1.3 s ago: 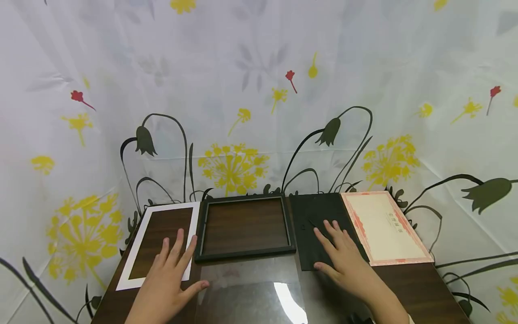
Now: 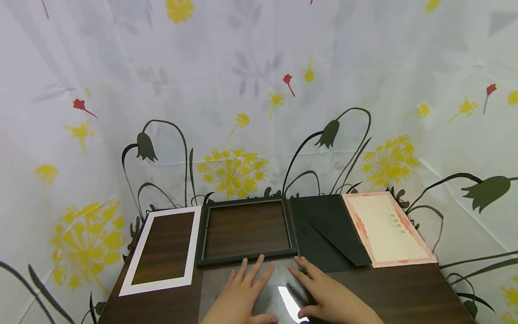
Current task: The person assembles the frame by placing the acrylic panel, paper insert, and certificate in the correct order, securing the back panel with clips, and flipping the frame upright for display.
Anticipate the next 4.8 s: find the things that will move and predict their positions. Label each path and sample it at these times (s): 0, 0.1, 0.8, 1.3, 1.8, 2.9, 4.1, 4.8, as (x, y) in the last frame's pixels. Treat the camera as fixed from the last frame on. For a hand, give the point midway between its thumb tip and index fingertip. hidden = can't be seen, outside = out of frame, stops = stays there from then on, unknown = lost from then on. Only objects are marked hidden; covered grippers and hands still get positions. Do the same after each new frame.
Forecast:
clear acrylic panel: (251, 298) (251, 298) (251, 298) (251, 298) (251, 298) (249, 303) (257, 284) (270, 269)
left hand: (266, 284) (270, 288) (282, 306) (277, 316) (276, 317) (273, 319) (246, 287) (226, 270)
right hand: (283, 286) (282, 289) (282, 301) (284, 310) (281, 315) (288, 295) (292, 279) (304, 265)

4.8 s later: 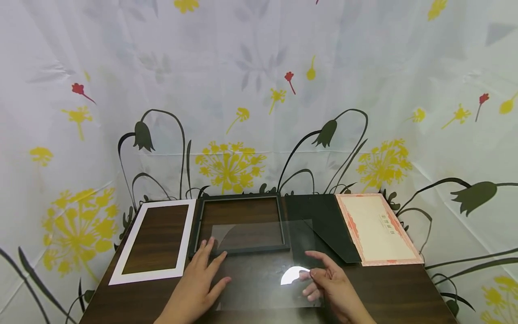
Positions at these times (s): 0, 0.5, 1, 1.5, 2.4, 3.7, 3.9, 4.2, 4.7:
clear acrylic panel: (264, 263) (268, 255) (269, 255) (265, 252) (272, 243) (285, 235) (287, 232) (294, 229) (295, 225)
left hand: (219, 263) (216, 255) (214, 265) (211, 264) (208, 251) (193, 239) stops
right hand: (297, 260) (301, 255) (303, 254) (301, 258) (304, 254) (314, 249) (315, 246) (321, 239) (321, 232)

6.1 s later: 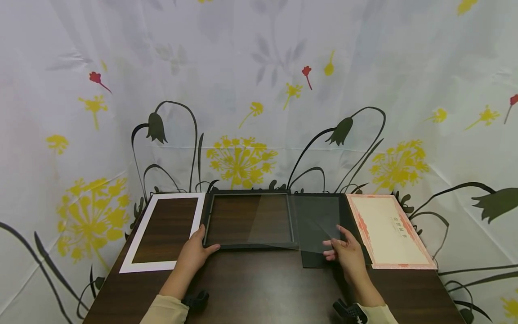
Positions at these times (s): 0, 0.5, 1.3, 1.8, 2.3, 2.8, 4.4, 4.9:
clear acrylic panel: (297, 222) (290, 220) (273, 218) (260, 217) (255, 217) (251, 217) stops
right hand: (323, 230) (317, 228) (301, 226) (291, 222) (283, 218) (279, 217) (280, 216) (279, 221)

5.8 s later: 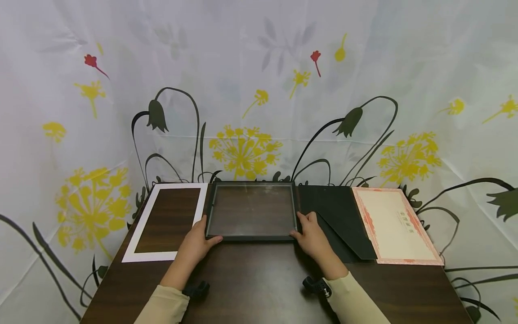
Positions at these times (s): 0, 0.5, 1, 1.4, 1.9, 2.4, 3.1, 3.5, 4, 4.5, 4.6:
white paper mat insert: (168, 221) (168, 221) (168, 221) (168, 221) (168, 221) (168, 221) (168, 221) (168, 221) (167, 221) (159, 228) (158, 229)
left hand: (204, 225) (206, 225) (209, 228) (209, 231) (208, 235) (209, 233) (172, 233) (120, 257) (116, 257) (112, 271) (110, 272)
right hand: (283, 220) (280, 223) (280, 222) (281, 225) (282, 232) (282, 220) stops

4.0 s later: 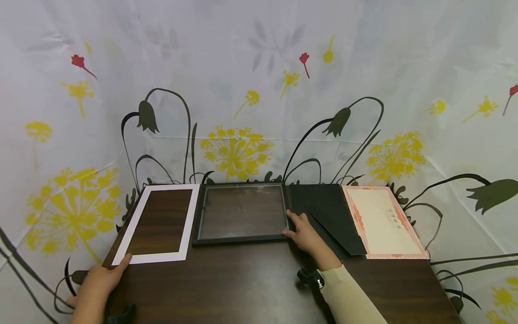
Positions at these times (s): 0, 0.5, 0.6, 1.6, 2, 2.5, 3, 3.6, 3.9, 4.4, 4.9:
white paper mat insert: (159, 222) (151, 230) (150, 231) (128, 230) (131, 230) (126, 228) (128, 223) (164, 208) (179, 206) (193, 203) (209, 203)
left hand: (106, 260) (102, 274) (100, 275) (66, 258) (77, 258) (78, 256) (74, 250) (112, 223) (128, 215) (143, 208) (159, 204)

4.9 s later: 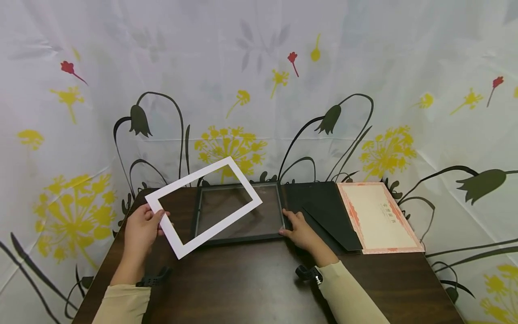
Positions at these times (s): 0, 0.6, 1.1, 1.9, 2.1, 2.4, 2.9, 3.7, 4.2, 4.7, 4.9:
white paper mat insert: (205, 205) (227, 210) (234, 214) (236, 217) (238, 216) (240, 213) (245, 211) stops
left hand: (154, 208) (173, 203) (181, 204) (186, 203) (188, 201) (190, 199) (197, 197) (184, 203) (192, 221) (192, 228) (192, 227)

